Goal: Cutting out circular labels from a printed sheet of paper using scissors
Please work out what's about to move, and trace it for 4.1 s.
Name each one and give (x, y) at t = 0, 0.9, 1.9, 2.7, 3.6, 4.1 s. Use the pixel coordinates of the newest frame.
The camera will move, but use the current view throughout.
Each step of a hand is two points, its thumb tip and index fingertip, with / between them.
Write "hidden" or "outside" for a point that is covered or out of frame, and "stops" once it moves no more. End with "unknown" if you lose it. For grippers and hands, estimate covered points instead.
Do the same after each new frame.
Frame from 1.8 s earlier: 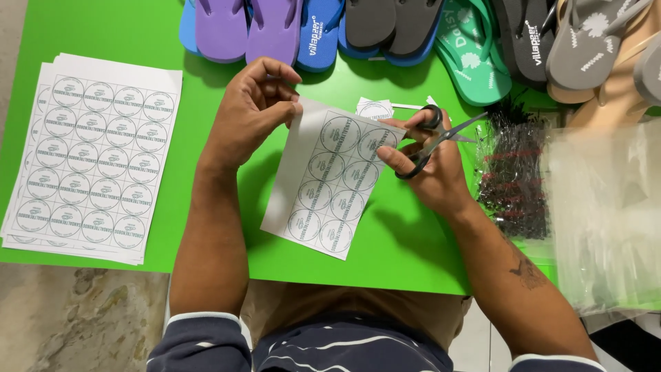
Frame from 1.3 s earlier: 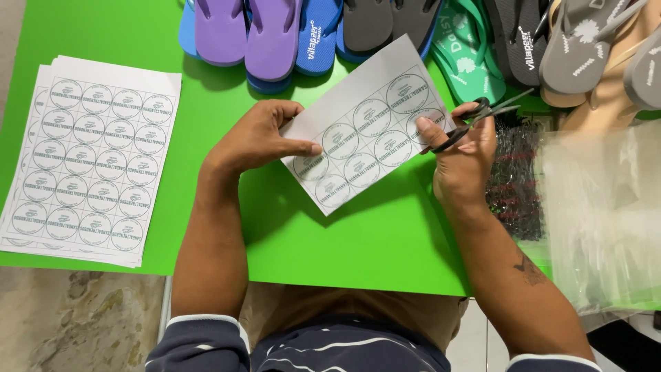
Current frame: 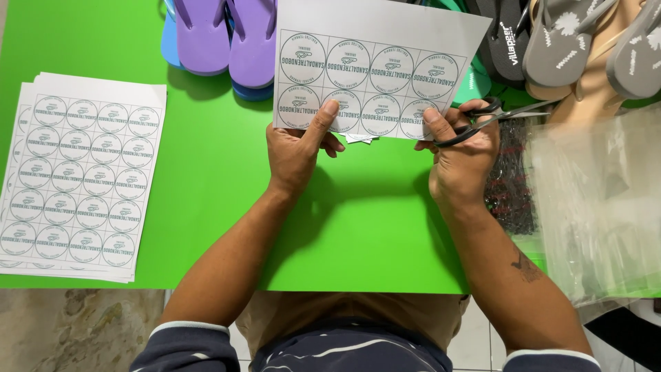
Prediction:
black-handled scissors: (487, 119) (408, 134) (372, 164) stops
partial sheet of round labels: (372, 72) (287, 76) (316, 84) (315, 85) (311, 84) (308, 84)
left hand: (335, 105)/(334, 118) (327, 102)/(336, 117) (350, 124)/(352, 115) (352, 123)/(352, 113) (346, 122)/(350, 112) (345, 119)/(349, 109)
right hand: (434, 109)/(465, 107) (391, 138)/(374, 150) (359, 175)/(368, 204) (357, 172)/(367, 206) stops

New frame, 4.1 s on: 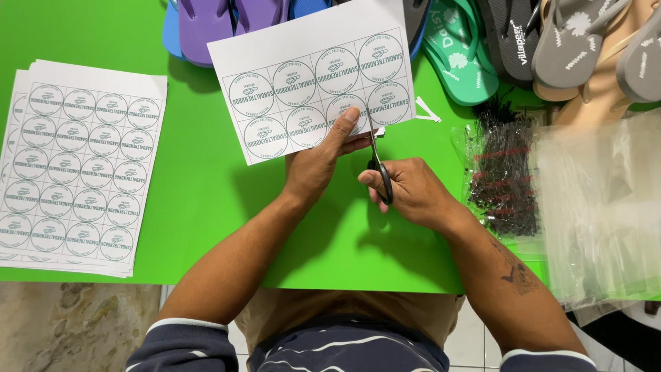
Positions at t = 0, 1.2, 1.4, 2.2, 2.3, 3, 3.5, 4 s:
partial sheet of round labels: (314, 79) (329, 81) (329, 81) (326, 81) (326, 81) (334, 85) stops
left hand: (353, 115)/(356, 105) (357, 121)/(358, 115) (358, 122)/(359, 115) (357, 122)/(357, 113) (356, 124)/(356, 116) (367, 112)/(365, 110) (371, 117)/(368, 111) (365, 123)/(363, 112)

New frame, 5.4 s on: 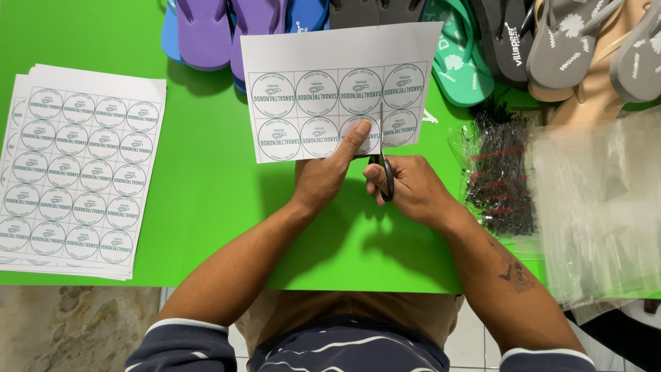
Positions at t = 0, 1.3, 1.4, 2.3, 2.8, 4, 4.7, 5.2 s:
black-handled scissors: (382, 154) (382, 153) (382, 153) (384, 152) (390, 151) (389, 150) (395, 147) (396, 147)
partial sheet of round labels: (339, 94) (339, 93) (338, 92) (342, 94) (349, 97) (346, 97) (355, 100) (356, 102)
left hand: (367, 124)/(357, 110) (366, 124)/(355, 110) (366, 124)/(355, 111) (375, 119)/(361, 104) (378, 121)/(369, 115) (373, 123)/(365, 109) (374, 122)/(370, 114) (369, 131)/(371, 112)
right hand: (365, 162)/(371, 192) (363, 160)/(371, 194) (363, 161)/(371, 193) (365, 160)/(372, 192) (369, 158)/(376, 190) (367, 157)/(374, 190) (373, 153)/(378, 188) (375, 153)/(380, 187)

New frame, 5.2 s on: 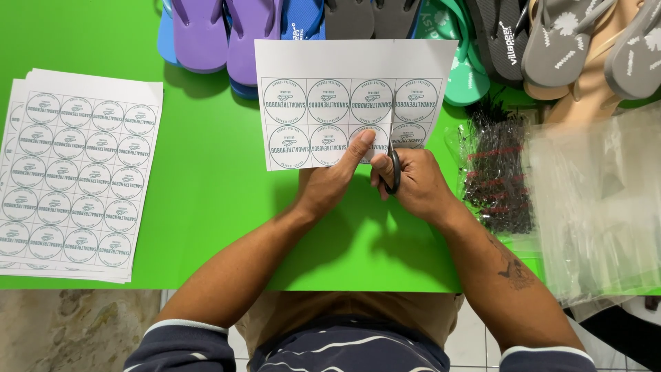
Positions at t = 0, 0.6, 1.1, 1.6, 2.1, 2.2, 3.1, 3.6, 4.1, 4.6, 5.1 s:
black-handled scissors: (391, 147) (391, 146) (391, 146) (398, 143) (397, 141) (398, 141) (399, 141) stops
partial sheet of round labels: (351, 102) (349, 102) (349, 103) (358, 105) (357, 105) (357, 104) (359, 106) stops
left hand: (365, 131)/(367, 113) (372, 133)/(368, 114) (370, 133)/(366, 117) (370, 136)/(373, 119) (368, 136)/(369, 116) (368, 136)/(371, 117) (369, 132)/(376, 117) (366, 139)/(379, 120) (372, 136)/(377, 118) (378, 142)/(376, 121) (379, 144)/(375, 122)
right hand: (370, 153)/(376, 188) (369, 151)/(377, 187) (369, 153)/(376, 187) (375, 149)/(383, 185) (375, 147)/(383, 185) (376, 146)/(382, 184) stops

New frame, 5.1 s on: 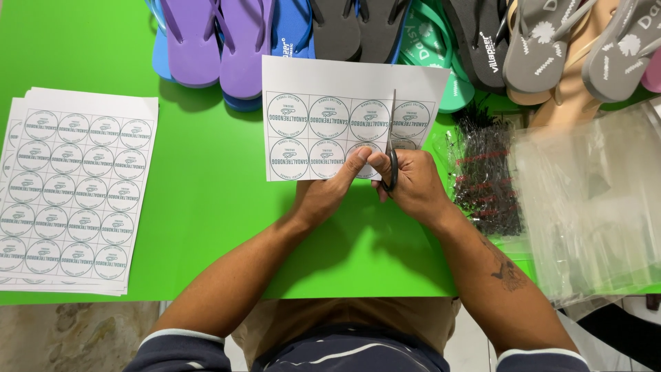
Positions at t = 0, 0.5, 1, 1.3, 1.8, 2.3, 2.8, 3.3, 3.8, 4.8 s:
black-handled scissors: (389, 145) (395, 141) (394, 141) (394, 140) (395, 140) (400, 138) (404, 138) (404, 136) (401, 136) (496, 117)
partial sheet of round labels: (350, 118) (356, 120) (355, 121) (356, 120) (356, 119) (359, 121) (346, 122) (346, 123) (327, 119) (239, 144)
paper strip with two labels: hidden hidden hidden hidden hidden hidden hidden (430, 110) (411, 108) (400, 145)
left hand: (367, 152)/(363, 131) (361, 145)/(367, 131) (374, 147)/(371, 132) (364, 138)/(367, 127) (366, 139)/(369, 131) (368, 144)/(371, 128) (374, 141)/(380, 127) (379, 144)/(383, 135) (343, 128)/(357, 129) (393, 197)/(389, 181)
right hand: (368, 151)/(376, 188) (374, 147)/(385, 190) (373, 147)/(384, 191) (373, 146)/(386, 191) (372, 146)/(386, 189) (377, 144)/(387, 188) (382, 140)/(387, 188) (383, 138)/(389, 187) (381, 133)/(382, 177) (487, 92)/(457, 102)

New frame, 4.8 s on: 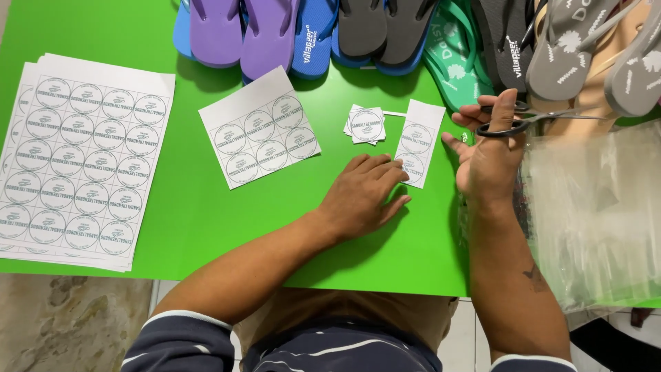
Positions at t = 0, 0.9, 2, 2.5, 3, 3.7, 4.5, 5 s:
black-handled scissors: (519, 121) (451, 128) (483, 124) (418, 140) (380, 174) (383, 166) stops
paper strip with two labels: (418, 143) (392, 145) (379, 121) (337, 90) (352, 106) (365, 115) stops
left hand: (406, 195)/(404, 177) (394, 151)/(379, 131) (377, 131)/(375, 131) (339, 104)/(341, 104) (356, 118)/(354, 115) (365, 129)/(364, 126) stops
right hand: (514, 95)/(479, 103) (408, 137)/(440, 118) (426, 121)/(461, 112) (403, 146)/(387, 164) (367, 180)/(371, 203) (367, 171)/(372, 199) stops

